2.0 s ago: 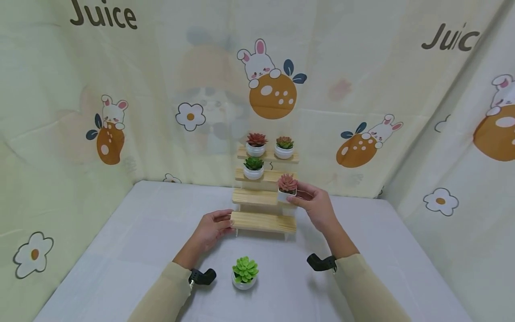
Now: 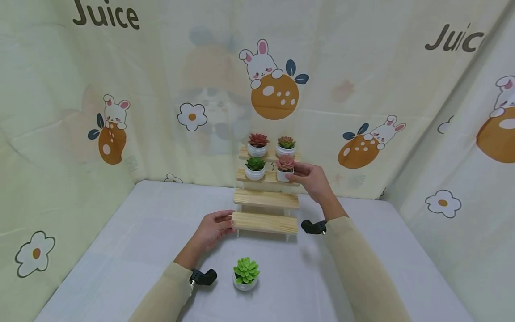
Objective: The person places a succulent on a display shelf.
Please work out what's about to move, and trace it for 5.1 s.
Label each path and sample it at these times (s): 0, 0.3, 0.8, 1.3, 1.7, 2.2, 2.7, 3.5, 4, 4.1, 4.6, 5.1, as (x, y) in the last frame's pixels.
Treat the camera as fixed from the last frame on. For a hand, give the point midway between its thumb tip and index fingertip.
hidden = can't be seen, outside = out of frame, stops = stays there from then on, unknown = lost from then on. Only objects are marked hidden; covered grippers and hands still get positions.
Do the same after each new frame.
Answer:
bright green succulent in round white pot: (246, 275) (246, 275) (246, 275) (246, 275) (246, 275) (246, 275) (246, 273) (249, 269) (253, 252) (253, 248) (254, 230) (255, 210)
right hand: (296, 169) (296, 169) (301, 176) (297, 205) (284, 236) (263, 263) (253, 268) (254, 265) (259, 250) (260, 246) (261, 227) (262, 210)

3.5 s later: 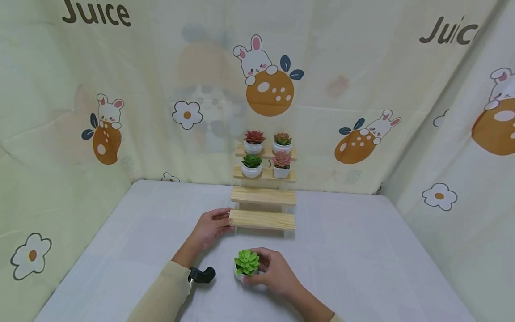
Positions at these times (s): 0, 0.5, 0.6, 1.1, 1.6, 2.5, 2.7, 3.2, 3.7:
bright green succulent in round white pot: (247, 266) (251, 249) (251, 245) (252, 227) (253, 208) (251, 188) stops
right hand: (252, 262) (257, 247) (258, 244) (258, 224) (260, 207) (258, 188) stops

